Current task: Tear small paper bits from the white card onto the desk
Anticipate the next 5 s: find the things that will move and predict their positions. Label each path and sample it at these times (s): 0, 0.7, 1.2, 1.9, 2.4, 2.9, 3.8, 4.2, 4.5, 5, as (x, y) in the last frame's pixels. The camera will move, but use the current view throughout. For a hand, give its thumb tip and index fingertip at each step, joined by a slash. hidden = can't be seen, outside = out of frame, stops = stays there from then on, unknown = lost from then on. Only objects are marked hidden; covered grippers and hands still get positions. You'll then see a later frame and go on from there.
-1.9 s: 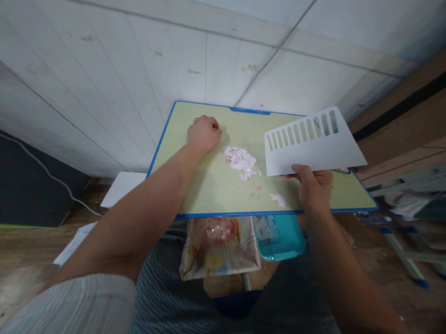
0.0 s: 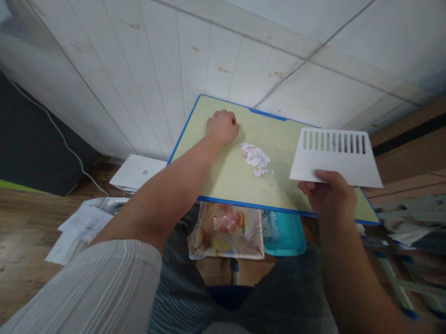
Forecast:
white slotted plastic card: (336, 158) (315, 156) (311, 157) (319, 154) (331, 156) (318, 155) (311, 159) (298, 163) (303, 161) (321, 170)
small white paper scrap: (258, 173) (258, 173) (258, 173) (258, 173) (258, 173) (258, 173) (258, 173) (246, 189) stops
small pinkish paper scrap: hidden (264, 182) (264, 188) (264, 188) (264, 188) (264, 188) (264, 190) (251, 189) (252, 189) (274, 205)
right hand: (313, 171)/(316, 171) (285, 170)/(292, 180) (282, 171)/(288, 183) (290, 167)/(296, 176) (299, 168)/(302, 175) (288, 171)/(296, 179) (280, 176)/(290, 185) (271, 182)/(288, 184) (272, 178)/(286, 189) (292, 190)/(304, 192)

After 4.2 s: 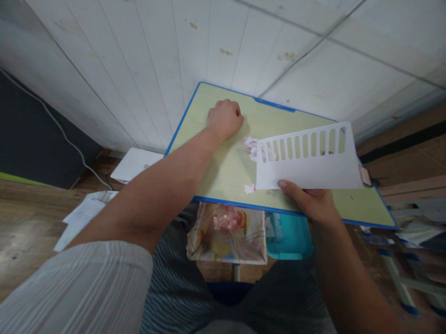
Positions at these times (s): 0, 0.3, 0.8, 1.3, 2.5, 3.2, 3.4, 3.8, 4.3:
white slotted plastic card: (308, 161) (314, 158) (335, 168) (335, 164) (333, 172) (345, 170) (353, 169) (361, 167) (338, 166)
small white paper scrap: (248, 188) (249, 188) (249, 188) (249, 188) (287, 211) hidden hidden hidden hidden
small pinkish paper scrap: (254, 187) (255, 188) (279, 205) hidden hidden hidden hidden hidden hidden
right hand: (276, 181)/(295, 183) (278, 177)/(293, 189) (299, 190)/(313, 192) (301, 183)/(311, 186) (309, 188)/(318, 193) (319, 181)/(322, 183) (324, 177)/(323, 182) (317, 171)/(318, 184) (304, 174)/(305, 192)

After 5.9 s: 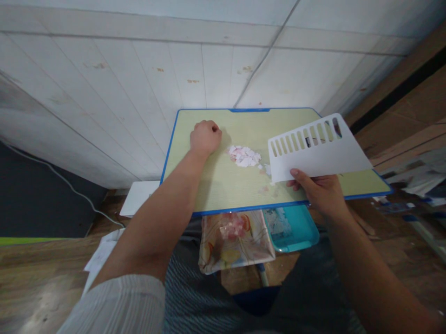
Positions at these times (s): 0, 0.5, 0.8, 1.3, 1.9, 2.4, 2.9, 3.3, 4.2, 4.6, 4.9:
white slotted plastic card: (316, 150) (322, 146) (315, 143) (330, 149) (327, 158) (333, 156) (330, 159) (346, 152) (343, 153) (324, 168) (326, 157)
small white paper scrap: (268, 170) (268, 170) (273, 174) (284, 182) (298, 201) (303, 202) hidden hidden hidden hidden hidden
right hand: (286, 169)/(294, 183) (291, 159)/(293, 174) (284, 160)/(291, 177) (299, 167)/(307, 180) (308, 176)/(314, 178) (314, 172)/(318, 179) (314, 174)/(320, 179) (310, 170)/(320, 174) (310, 171)/(314, 176) (299, 170)/(302, 184) (299, 169)/(300, 186)

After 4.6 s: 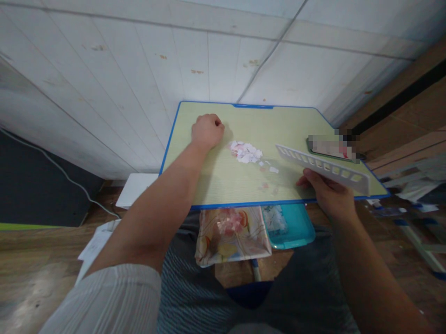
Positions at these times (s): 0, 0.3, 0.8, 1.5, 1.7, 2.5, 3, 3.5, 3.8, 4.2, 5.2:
white slotted plastic card: (324, 168) (328, 157) (324, 157) (330, 151) (332, 151) (325, 155) (327, 152) (315, 162) (315, 163) (315, 161) (317, 136)
small white paper scrap: (274, 170) (274, 170) (274, 170) (278, 173) (280, 176) (282, 185) (281, 184) (287, 200) (288, 203) (289, 202) hidden
right hand: (300, 169)/(301, 183) (299, 168)/(299, 185) (298, 169)/(300, 188) (304, 168)/(308, 181) (307, 167)/(309, 180) (309, 170)/(313, 183) (308, 171)/(310, 183) (306, 177)/(311, 188) (305, 178)/(312, 190) (305, 177)/(311, 189) (294, 155)/(295, 168)

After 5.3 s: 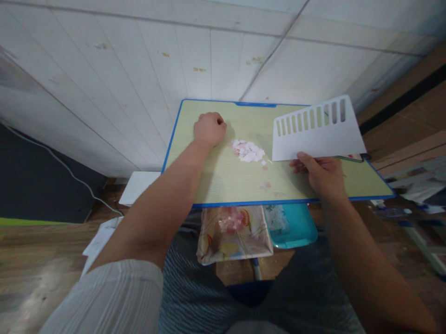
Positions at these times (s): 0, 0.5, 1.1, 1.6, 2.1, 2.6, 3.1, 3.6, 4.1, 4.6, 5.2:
white slotted plastic card: (318, 133) (315, 134) (313, 135) (318, 140) (321, 151) (303, 157) (298, 157) (305, 152) (326, 142) (318, 141) (313, 152)
left hand: (221, 125)/(224, 123) (220, 125)/(224, 124) (220, 126)/(224, 123) (221, 126)/(225, 123) (219, 126)/(222, 127) (213, 139)/(209, 128) (217, 159)/(212, 147) (219, 158)/(214, 147) (222, 159)/(217, 148) stops
right hand: (294, 151)/(294, 165) (293, 153)/(292, 166) (291, 154)/(292, 172) (294, 157)/(297, 173) (304, 167)/(308, 183) (304, 173)/(306, 180) (301, 169)/(301, 175) (304, 164)/(305, 169) (308, 165)/(307, 166) (306, 155)/(304, 154) (294, 168)/(296, 165)

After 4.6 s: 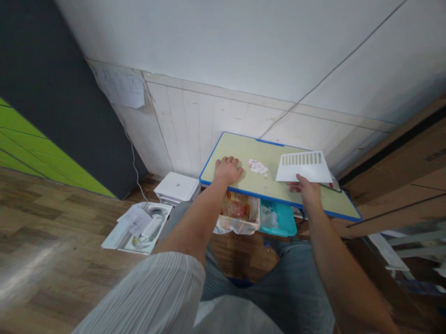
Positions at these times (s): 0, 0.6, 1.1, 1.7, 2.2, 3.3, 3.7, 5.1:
white slotted plastic card: (303, 167) (298, 172) (297, 183) (288, 179) (297, 174) (284, 174) (283, 175) (296, 173)
right hand: (294, 173)/(296, 176) (285, 180)/(289, 181) (285, 190)/(286, 200) (277, 188)/(277, 195) (284, 180)/(286, 187) (275, 185)/(280, 190) (274, 186)/(278, 191) (287, 180)/(288, 184)

